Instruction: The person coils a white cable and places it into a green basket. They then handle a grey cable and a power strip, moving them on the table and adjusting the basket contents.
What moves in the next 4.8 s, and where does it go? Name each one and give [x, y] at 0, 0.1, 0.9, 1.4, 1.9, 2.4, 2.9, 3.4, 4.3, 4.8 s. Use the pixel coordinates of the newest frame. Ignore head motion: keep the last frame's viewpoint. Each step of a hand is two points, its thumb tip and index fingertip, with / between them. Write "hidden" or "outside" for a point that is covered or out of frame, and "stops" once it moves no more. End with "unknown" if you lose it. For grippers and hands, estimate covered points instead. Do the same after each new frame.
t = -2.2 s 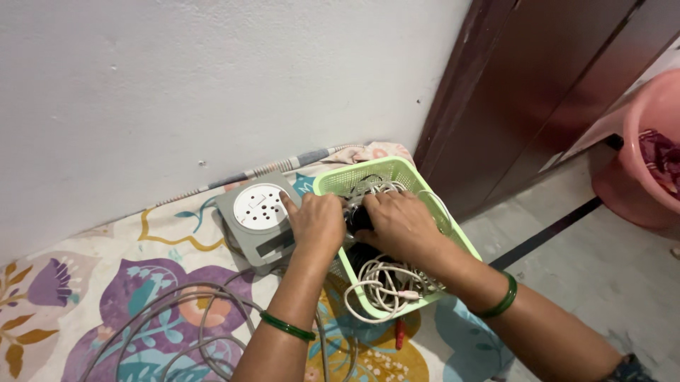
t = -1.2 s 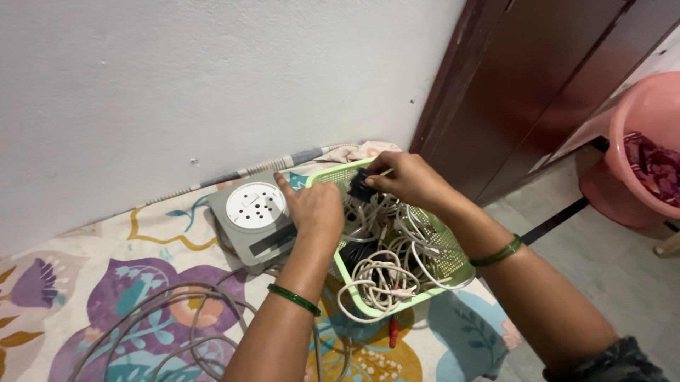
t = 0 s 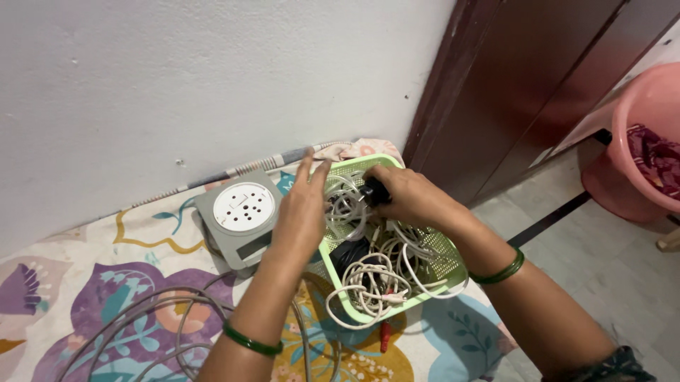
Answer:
black power adapter: [375, 192] [380, 190] [389, 232] [377, 237] [377, 237] [377, 237] [377, 237] [377, 237] [377, 237] [376, 230]
translucent white coiled cable: [345, 207] [349, 204] [340, 187] [338, 189] [355, 185] [306, 163] [356, 200] [359, 228] [352, 208] [346, 204]
left hand: [314, 202]/[332, 167] [316, 193]/[339, 156] [313, 173]/[316, 161] [319, 165]/[315, 154] [368, 177]/[352, 145] [304, 146]/[296, 137] [349, 174]/[350, 169] [371, 193]/[351, 136] [354, 208]/[347, 180] [353, 227]/[343, 192]
right hand: [375, 211]/[367, 175] [380, 209]/[374, 178] [389, 255]/[383, 219] [343, 200]/[369, 160] [373, 170]/[365, 132] [382, 182]/[397, 152] [367, 176]/[360, 166] [389, 202]/[374, 195] [349, 198]/[367, 175] [381, 254]/[363, 222]

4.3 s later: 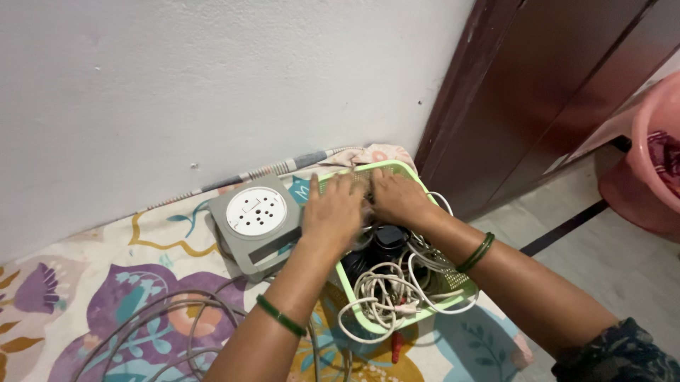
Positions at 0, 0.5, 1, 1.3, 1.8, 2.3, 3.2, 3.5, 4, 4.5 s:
black power adapter: [389, 238] [388, 233] [359, 199] [347, 204] [371, 230] stops
translucent white coiled cable: [365, 210] [361, 206] [342, 208] [331, 206] [359, 210] [365, 247] stops
left hand: [366, 211]/[359, 183] [365, 230]/[356, 195] [375, 237]/[335, 193] [363, 244]/[320, 190] [370, 246]/[346, 190] [346, 246]/[333, 236] [341, 226]/[342, 193] [337, 233]/[341, 192] [381, 240]/[366, 214] [387, 252]/[376, 233]
right hand: [361, 201]/[379, 179] [393, 257]/[375, 225] [366, 187]/[363, 193] [354, 203]/[357, 183] [389, 192]/[379, 178] [391, 214]/[343, 205] [388, 213]/[384, 203] [393, 200]/[389, 191] [426, 199]/[414, 195] [437, 222]/[424, 200]

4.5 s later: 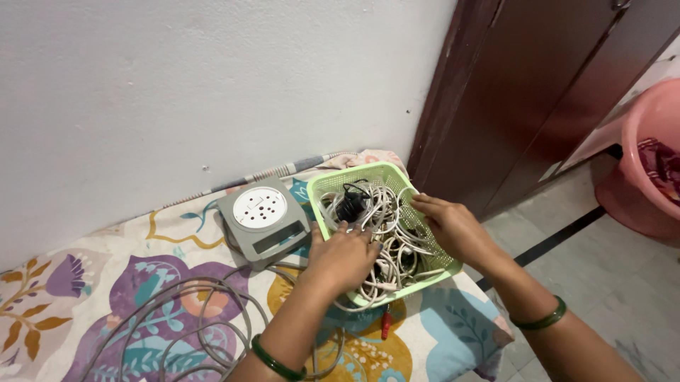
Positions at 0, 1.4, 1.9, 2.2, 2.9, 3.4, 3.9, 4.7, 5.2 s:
grey extension reel with white sockets: [261, 216] [261, 216] [261, 216] [261, 216] [261, 216] [261, 216] [261, 216] [265, 243] [274, 243]
long grey cable with plug: [186, 325] [186, 325] [186, 325] [186, 325] [186, 325] [186, 325] [143, 362] [125, 368] outside
left hand: [378, 243]/[369, 229] [377, 245]/[365, 229] [381, 246]/[364, 224] [383, 248]/[359, 219] [303, 305]/[283, 246] [266, 336]/[245, 296] [214, 368]/[198, 340] [133, 366]/[127, 344] [104, 372]/[53, 356]
right hand: [423, 218]/[411, 199] [429, 211]/[423, 205] [414, 222]/[408, 214] [420, 223]/[414, 212] [322, 281]/[316, 259] [290, 340]/[275, 307] [265, 288]/[254, 250] [261, 295]/[259, 279] [268, 378]/[263, 361]

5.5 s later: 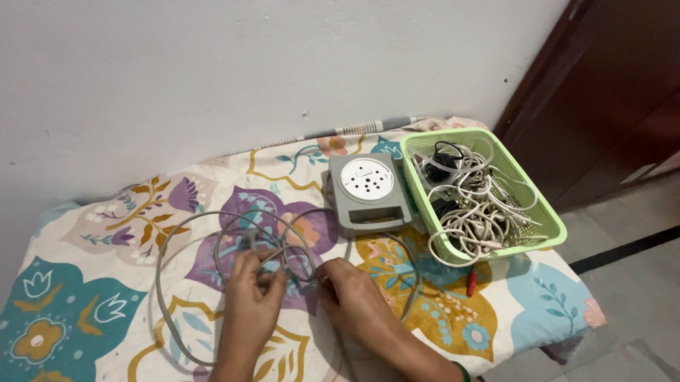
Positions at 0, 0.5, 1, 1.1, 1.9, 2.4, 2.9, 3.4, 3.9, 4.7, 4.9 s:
grey extension reel with white sockets: [368, 189] [368, 189] [370, 186] [368, 184] [364, 247] [370, 249] [361, 260] stops
long grey cable with plug: [250, 265] [260, 271] [250, 255] [246, 238] [190, 255] [152, 265] [153, 256] stops
left hand: [282, 274]/[275, 257] [307, 301]/[296, 254] [255, 279]/[271, 239] [237, 250]/[256, 229] [263, 299]/[255, 272] [197, 276]/[198, 279] [379, 301]/[321, 243] [375, 296]/[316, 244] [375, 293]/[313, 245] [353, 285]/[314, 237] [349, 282]/[314, 238]
right hand: [325, 293]/[320, 278] [313, 306]/[298, 271] [365, 247]/[365, 216] [364, 241]/[366, 209] [351, 305]/[342, 282] [365, 311]/[368, 293] [391, 298]/[389, 253] [388, 291]/[383, 272] [386, 302]/[381, 291] [368, 307]/[369, 291] [362, 310]/[359, 292]

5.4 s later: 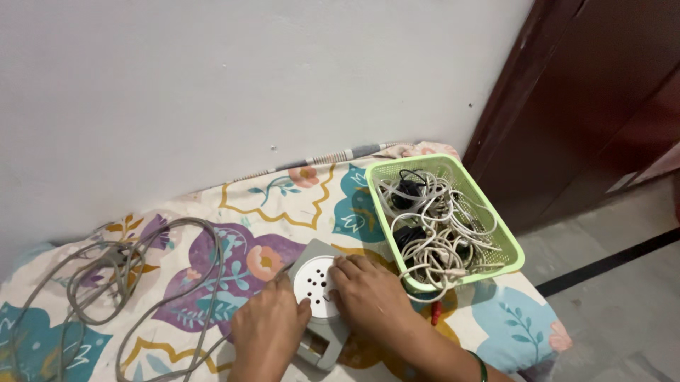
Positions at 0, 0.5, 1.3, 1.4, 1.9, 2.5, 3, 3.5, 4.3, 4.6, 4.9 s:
left hand: [307, 306]/[283, 282] [309, 270]/[279, 273] [306, 305]/[290, 274] [296, 307]/[284, 276] [356, 325]/[294, 266] [339, 330]/[289, 259] [312, 300]/[288, 256] [296, 284]/[283, 263] [293, 266]/[290, 263] [273, 289]/[281, 267] [270, 289]/[281, 268]
right hand: [334, 294]/[336, 274] [324, 335]/[338, 317] [340, 317]/[342, 308] [351, 283]/[343, 275] [347, 258]/[343, 256] [349, 262]/[328, 255] [330, 258]/[327, 257] [346, 307]/[347, 297] [333, 339]/[304, 305] [317, 323]/[315, 290] [315, 293]/[325, 290]

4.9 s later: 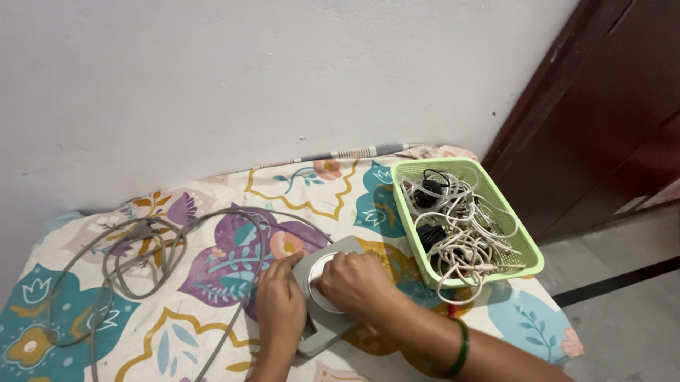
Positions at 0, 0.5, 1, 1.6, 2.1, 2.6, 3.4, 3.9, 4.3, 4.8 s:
left hand: [288, 275]/[299, 256] [315, 278]/[304, 254] [323, 261]/[296, 258] [336, 289]/[305, 246] [318, 284]/[300, 263] [313, 263]/[295, 251] [315, 282]/[296, 264] [331, 280]/[288, 258] [329, 295]/[299, 268] [338, 260]/[295, 261]
right hand: [331, 282]/[341, 280] [372, 272]/[385, 278] [375, 303]/[369, 291] [346, 286]/[338, 263] [365, 286]/[369, 276] [344, 292]/[329, 272] [363, 283]/[365, 269] [372, 282]/[348, 270] [363, 258]/[357, 255] [345, 311]/[348, 308]

